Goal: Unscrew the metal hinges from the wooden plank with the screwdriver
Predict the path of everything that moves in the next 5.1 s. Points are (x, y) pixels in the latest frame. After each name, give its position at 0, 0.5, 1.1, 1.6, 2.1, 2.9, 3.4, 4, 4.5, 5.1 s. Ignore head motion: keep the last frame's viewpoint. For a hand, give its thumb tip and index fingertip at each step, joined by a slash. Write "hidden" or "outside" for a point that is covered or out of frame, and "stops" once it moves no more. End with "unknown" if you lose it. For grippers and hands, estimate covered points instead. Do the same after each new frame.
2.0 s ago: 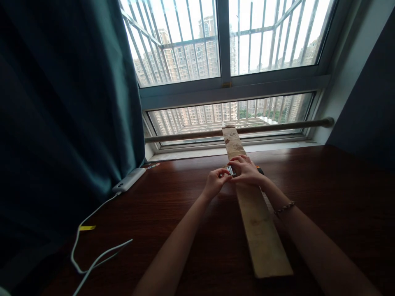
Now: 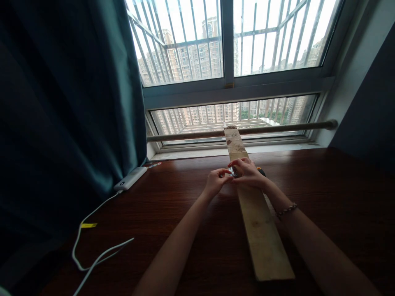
small square wooden piece: hidden hidden hidden hidden hidden hidden (223, 181) (219, 177) (217, 175) (212, 179)
left hand: (233, 177)/(231, 174) (234, 178)/(232, 176) (233, 176)/(231, 175) (232, 176)/(231, 175) (232, 175)/(231, 174) (233, 176)/(230, 175) (219, 173)/(218, 185) (217, 174)/(220, 173) (222, 177)/(224, 174) (216, 181)/(217, 179)
right hand: (232, 181)/(231, 166) (232, 182)/(230, 166) (231, 181)/(230, 169) (231, 181)/(230, 170) (231, 181)/(229, 172) (231, 181)/(230, 173) (231, 181)/(230, 174) (229, 178)/(230, 172) (228, 175)/(231, 175) (224, 174)/(226, 175)

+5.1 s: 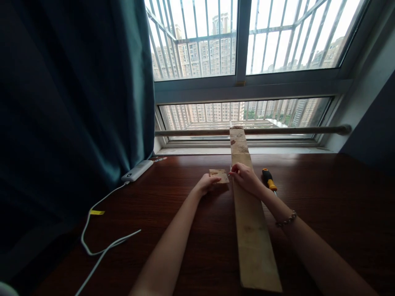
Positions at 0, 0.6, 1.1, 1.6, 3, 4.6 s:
small square wooden piece: (219, 177) (175, 191) (178, 187) (173, 190) stops
left hand: (222, 179)/(222, 177) (176, 194)/(168, 196) (188, 186)/(183, 186) (230, 173)/(229, 180) (223, 170)/(225, 178) (189, 183)/(190, 180)
right hand: (231, 172)/(233, 173) (230, 178)/(231, 177) (230, 178)/(231, 177) (232, 176)/(233, 177) (236, 166)/(235, 167) (230, 175)/(229, 175)

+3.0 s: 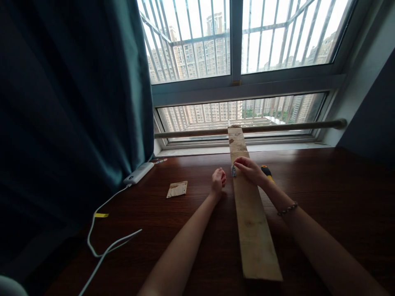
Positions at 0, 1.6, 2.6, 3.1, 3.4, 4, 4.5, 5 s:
black and yellow screwdriver: (268, 175) (268, 175) (268, 175) (268, 175) (273, 182) (284, 139) (260, 147) (257, 147)
left hand: (223, 168)/(225, 176) (190, 182)/(192, 180) unknown
right hand: (235, 164)/(234, 164) (229, 172)/(229, 173) (255, 151)/(252, 153) (271, 182)/(277, 182) (264, 180)/(272, 181) (269, 138)/(269, 139) (249, 149)/(251, 149) (246, 149)/(248, 148)

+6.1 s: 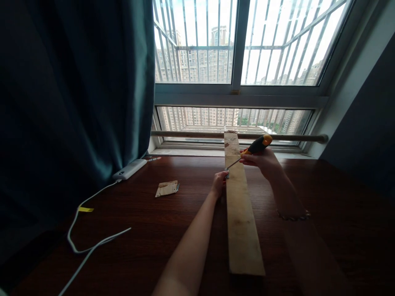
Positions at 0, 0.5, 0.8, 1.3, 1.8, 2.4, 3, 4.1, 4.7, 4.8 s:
black and yellow screwdriver: (250, 151) (254, 150) (250, 152) (248, 153) (246, 153) (244, 152) (245, 152) (259, 183) stops
right hand: (242, 156)/(244, 152) (245, 147)/(249, 155) (242, 149)/(247, 157) (241, 151)/(245, 157) (238, 157)/(242, 154) (237, 152)/(243, 153) (239, 150)/(246, 152) (253, 183)/(258, 180) (234, 169)/(236, 169) (230, 177)/(231, 174)

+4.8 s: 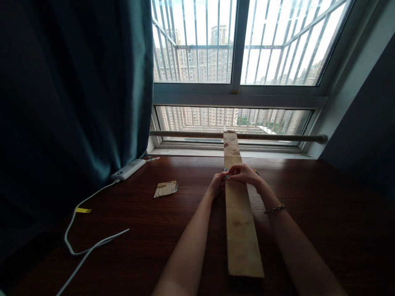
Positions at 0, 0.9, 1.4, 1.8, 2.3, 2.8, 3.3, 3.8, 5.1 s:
left hand: (227, 172)/(227, 180) (227, 172)/(224, 182) (227, 173)/(224, 183) (227, 174)/(224, 180) (226, 173)/(224, 181) (223, 169)/(224, 178) (223, 169)/(223, 171) (223, 171)/(224, 171) (225, 171)/(221, 177)
right hand: (229, 178)/(230, 175) (230, 171)/(229, 169) (228, 170)/(227, 169) stops

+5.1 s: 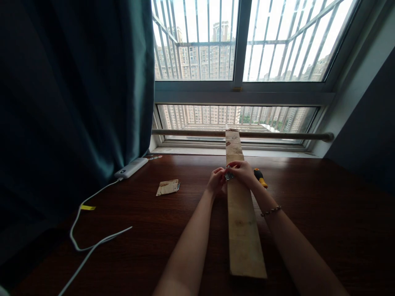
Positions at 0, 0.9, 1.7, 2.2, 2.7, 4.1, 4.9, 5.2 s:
small metal hinge: (228, 176) (226, 176) (226, 176) (226, 176) (183, 184) (168, 186) (166, 187) hidden
small silver screw: hidden hidden hidden (230, 161) (208, 184) (183, 229) (184, 228) (192, 216)
left hand: (227, 170)/(223, 176) (225, 170)/(221, 176) (225, 171)/(220, 176) (225, 171)/(220, 176) (183, 178)/(180, 177) (165, 189)/(168, 180) (167, 186)/(167, 181) (176, 182)/(176, 180)
right hand: (228, 169)/(228, 167) (227, 171)/(227, 169) (227, 169)/(227, 168) (229, 163)/(229, 163) (208, 187)/(208, 187) (186, 230)/(183, 232) (186, 230)/(184, 230) (193, 220)/(193, 218)

